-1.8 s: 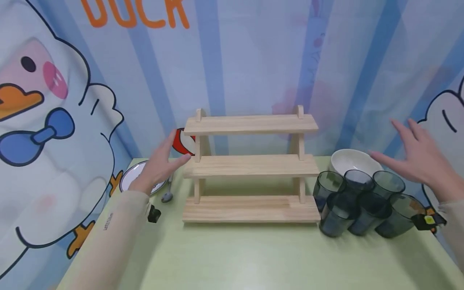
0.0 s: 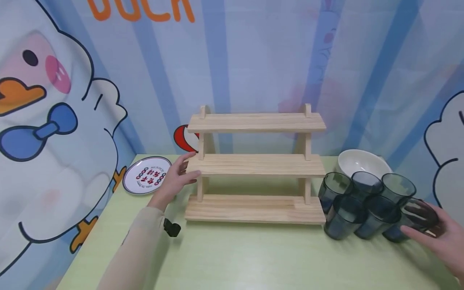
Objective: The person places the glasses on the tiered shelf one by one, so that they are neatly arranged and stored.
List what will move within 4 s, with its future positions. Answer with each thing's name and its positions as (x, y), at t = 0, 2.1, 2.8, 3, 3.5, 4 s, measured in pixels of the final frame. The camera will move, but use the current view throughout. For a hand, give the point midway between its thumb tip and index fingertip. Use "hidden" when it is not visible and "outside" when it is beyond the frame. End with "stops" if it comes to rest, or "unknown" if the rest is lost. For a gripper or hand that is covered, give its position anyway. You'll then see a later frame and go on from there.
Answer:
translucent dark blue glass: (410, 221) (417, 179) (326, 154) (308, 148) (279, 127) hidden
right hand: (395, 203) (405, 163) (320, 145) (303, 137) (274, 118) unknown

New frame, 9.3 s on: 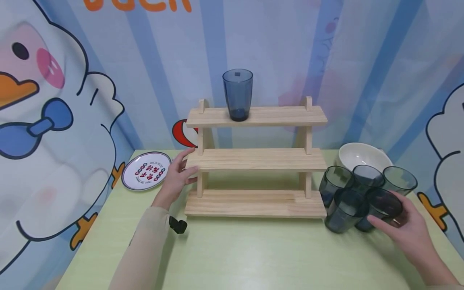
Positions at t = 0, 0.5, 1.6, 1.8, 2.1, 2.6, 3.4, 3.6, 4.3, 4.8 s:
translucent dark blue glass: (378, 210) (379, 212) (410, 213) (414, 205) (409, 192) (381, 167) (326, 130) (315, 122) (296, 102) (284, 97)
right hand: (363, 197) (364, 199) (400, 198) (402, 191) (396, 178) (370, 154) (321, 120) (310, 113) (291, 94) (279, 87)

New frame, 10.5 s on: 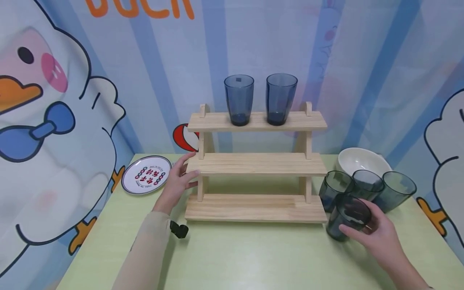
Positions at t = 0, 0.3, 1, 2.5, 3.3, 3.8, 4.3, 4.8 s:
translucent dark blue glass: (347, 219) (349, 221) (342, 207) (261, 149) (245, 146) stops
right hand: (337, 205) (339, 205) (332, 194) (257, 139) (241, 136) stops

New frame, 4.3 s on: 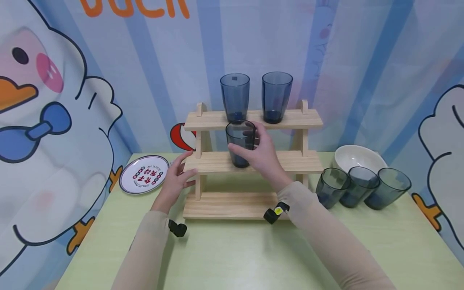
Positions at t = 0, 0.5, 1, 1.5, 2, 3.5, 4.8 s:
right hand: (237, 133) (240, 135) (251, 144) (277, 153) (307, 157) (379, 166) (375, 176)

